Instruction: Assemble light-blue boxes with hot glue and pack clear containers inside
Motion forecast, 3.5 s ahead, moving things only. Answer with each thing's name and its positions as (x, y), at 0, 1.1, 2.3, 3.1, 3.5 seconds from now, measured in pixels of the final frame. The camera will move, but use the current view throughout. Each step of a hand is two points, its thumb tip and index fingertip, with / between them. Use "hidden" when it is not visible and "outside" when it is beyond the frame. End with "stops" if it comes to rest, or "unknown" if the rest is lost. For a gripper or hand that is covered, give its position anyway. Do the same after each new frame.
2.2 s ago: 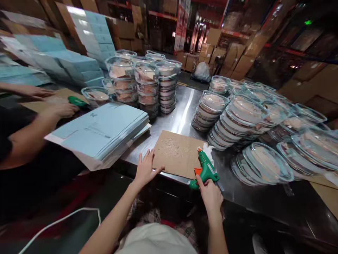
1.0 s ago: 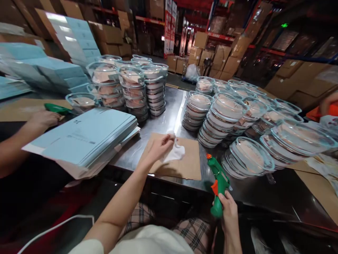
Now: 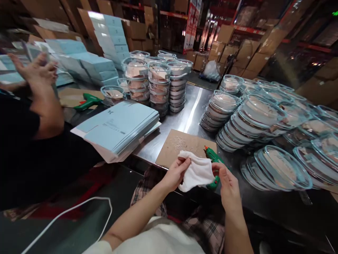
white fabric glove: (196, 171) (217, 193) outside (256, 208) (260, 216)
left hand: (191, 159)/(192, 161) (212, 178)/(208, 181) (236, 202)/(233, 206) (258, 243)/(245, 230) (255, 226)/(250, 232)
right hand: (221, 168)/(208, 168) (248, 193)/(216, 190) outside/(269, 236) outside/(258, 221) outside/(257, 226)

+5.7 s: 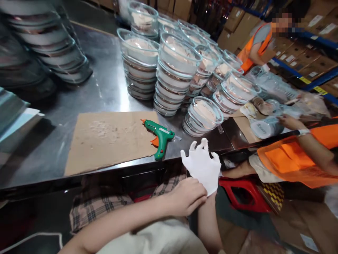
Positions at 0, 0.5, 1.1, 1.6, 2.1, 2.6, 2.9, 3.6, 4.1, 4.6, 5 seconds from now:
white fabric glove: (203, 167) (197, 157) (257, 114) (218, 130) (211, 138) (191, 138) (197, 141) (175, 150) (169, 151) (167, 143) (166, 151)
left hand: (206, 198)/(203, 200) (196, 193)/(192, 194) (209, 162)/(212, 151) (193, 146)/(196, 145) (192, 164)/(194, 155) (177, 171)/(181, 169) (187, 184)/(182, 184) (165, 136)/(166, 131) (160, 139)/(163, 139) (164, 188)/(162, 188) (139, 177)/(143, 170)
right hand: (185, 152)/(189, 143) (195, 141)/(190, 131) (256, 95)/(276, 84) (200, 114)/(226, 102) (216, 119)/(236, 97) (224, 122)/(204, 98) (237, 128)/(220, 99) (205, 132)/(168, 109) unknown

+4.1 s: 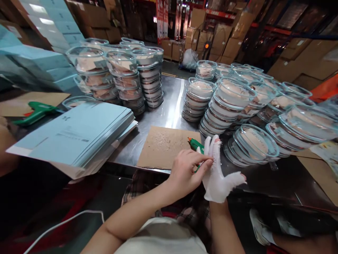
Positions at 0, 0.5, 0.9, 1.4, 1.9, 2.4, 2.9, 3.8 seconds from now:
white fabric glove: (218, 175) (213, 167) (214, 175) (206, 181) (206, 174) (203, 171) (211, 171) (228, 178)
left hand: (212, 162)/(213, 162) (215, 209)/(208, 211) (177, 192)/(182, 187) (201, 169)/(200, 167) (200, 201)/(200, 199) (187, 194)/(191, 197) (208, 216)/(205, 202) (227, 206)/(223, 204)

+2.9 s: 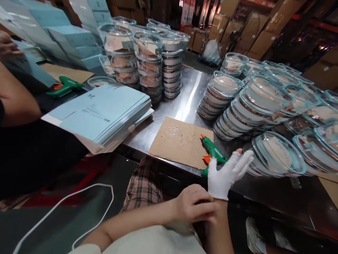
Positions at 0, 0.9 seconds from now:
white fabric glove: (226, 175) (242, 186)
left hand: (216, 219)/(214, 204) (238, 215)/(232, 210)
right hand: (212, 156)/(235, 149) (224, 170)/(242, 165)

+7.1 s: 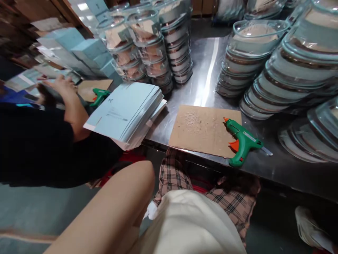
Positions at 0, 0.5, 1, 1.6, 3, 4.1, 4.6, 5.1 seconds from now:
green hot glue gun: (243, 140) (243, 140) (243, 140) (271, 150) (292, 149) (256, 152) stops
white fabric glove: hidden hidden (279, 197) (285, 193) (332, 187) hidden hidden (289, 202)
brown cardboard mat: (204, 131) (204, 131) (204, 131) (206, 133) (222, 142) (213, 141) stops
light-blue carton: (123, 110) (123, 110) (123, 110) (123, 110) (123, 110) (123, 110) (116, 104) (210, 163)

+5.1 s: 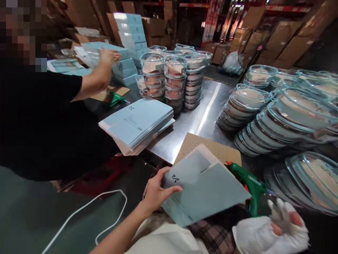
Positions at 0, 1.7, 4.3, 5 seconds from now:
green hot glue gun: (251, 185) (251, 185) (254, 205) (248, 181)
white fabric glove: (267, 233) (223, 228) (255, 242) (241, 205)
light-blue carton: (203, 186) (205, 210) (198, 197) (203, 204)
left hand: (184, 183)/(174, 167) (193, 242)/(192, 204) (194, 192)/(191, 182) (197, 199)/(195, 186)
right hand: (226, 191)/(225, 185) (228, 223)/(215, 210) (238, 207)/(239, 205) (218, 181)/(216, 176)

